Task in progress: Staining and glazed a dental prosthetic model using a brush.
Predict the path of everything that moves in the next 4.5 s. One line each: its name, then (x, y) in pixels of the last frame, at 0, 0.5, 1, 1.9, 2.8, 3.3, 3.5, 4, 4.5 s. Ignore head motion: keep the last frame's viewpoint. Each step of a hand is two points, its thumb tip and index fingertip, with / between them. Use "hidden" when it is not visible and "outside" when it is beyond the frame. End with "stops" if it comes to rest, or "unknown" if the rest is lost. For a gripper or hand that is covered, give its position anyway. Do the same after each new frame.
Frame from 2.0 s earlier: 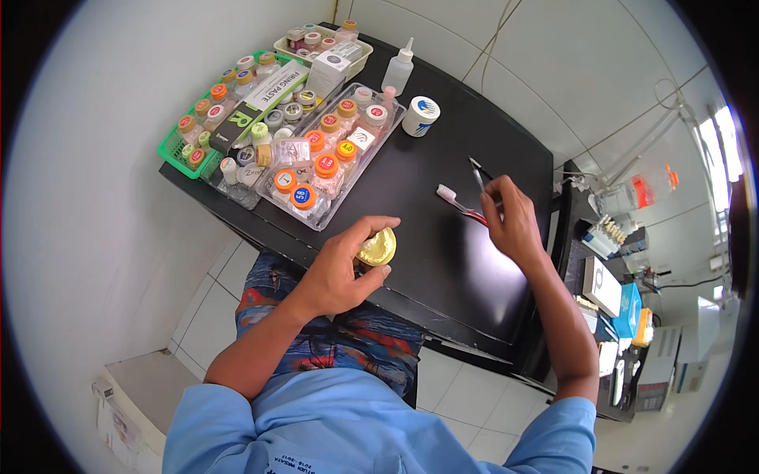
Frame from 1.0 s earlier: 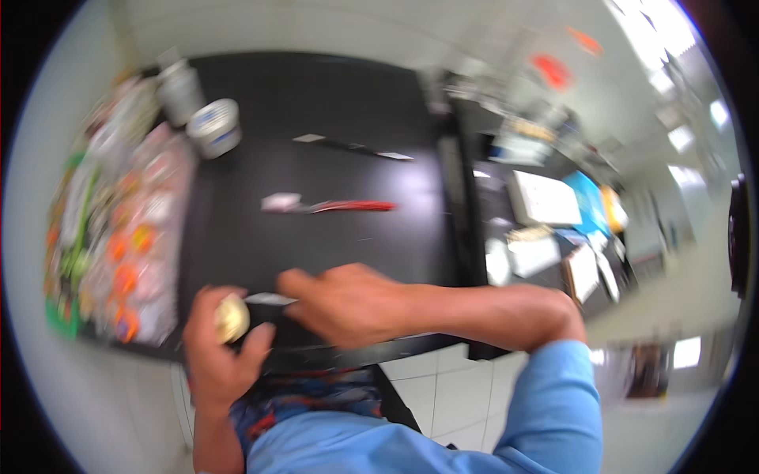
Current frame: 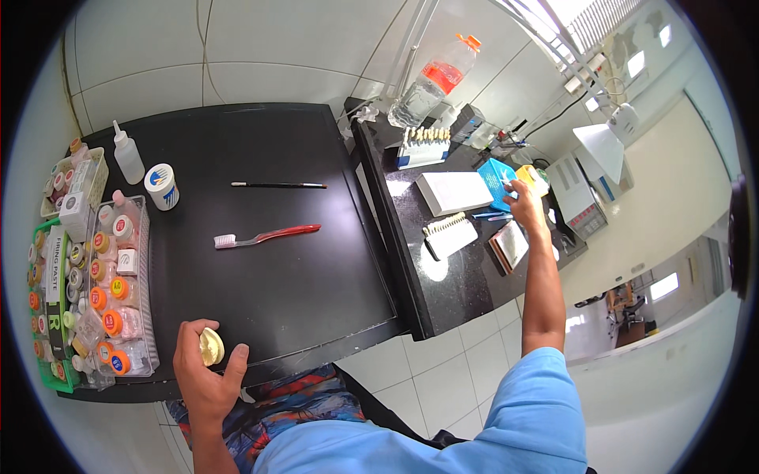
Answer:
yellow dental model: (211, 346) (213, 346) (214, 345) (210, 336) (224, 338) (229, 340) stops
blue cardboard box: (496, 182) (499, 180) (496, 173) (448, 175) stops
left hand: (240, 348)/(213, 331) (243, 348)/(214, 330) (243, 347)/(214, 329) (229, 340)/(207, 316) (259, 345)/(220, 317) (257, 340)/(228, 315) (259, 341)/(230, 313) (263, 343)/(233, 317) (262, 341)/(236, 322)
right hand: (503, 200)/(507, 188) (504, 199)/(507, 188) (504, 189)/(507, 177) (476, 145)/(468, 132) (283, 328)/(283, 322) (286, 331)/(286, 323) (281, 329)/(282, 321) (285, 338)/(284, 330) (284, 337)/(281, 329)

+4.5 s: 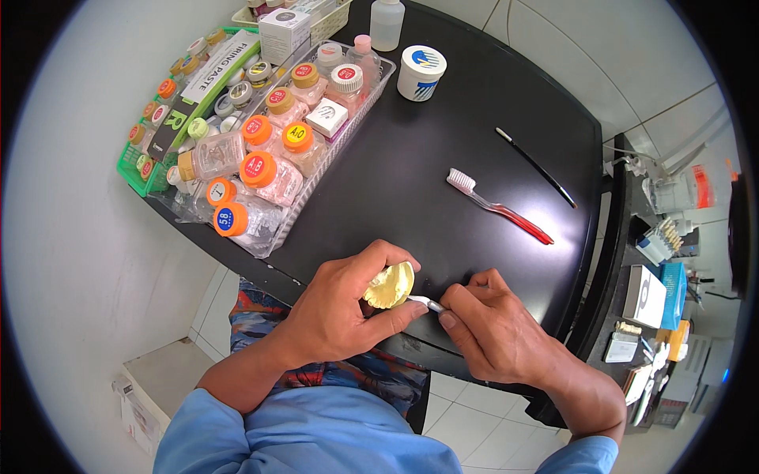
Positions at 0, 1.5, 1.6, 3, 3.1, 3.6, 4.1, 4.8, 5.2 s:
yellow dental model: (390, 286) (391, 291) (391, 291) (388, 306) (388, 306) (392, 303) (390, 309) stops
left hand: (421, 311)/(411, 270) (423, 315)/(406, 277) (423, 315)/(407, 277) (425, 314)/(402, 301) (424, 315)/(401, 301) (425, 319)/(401, 297) (423, 319)/(404, 304) stops
right hand: (442, 321)/(446, 310) (444, 325)/(448, 313) (443, 325)/(449, 312) (448, 324)/(455, 315) (449, 323)/(456, 314) (448, 329)/(453, 319) (451, 325)/(456, 317) stops

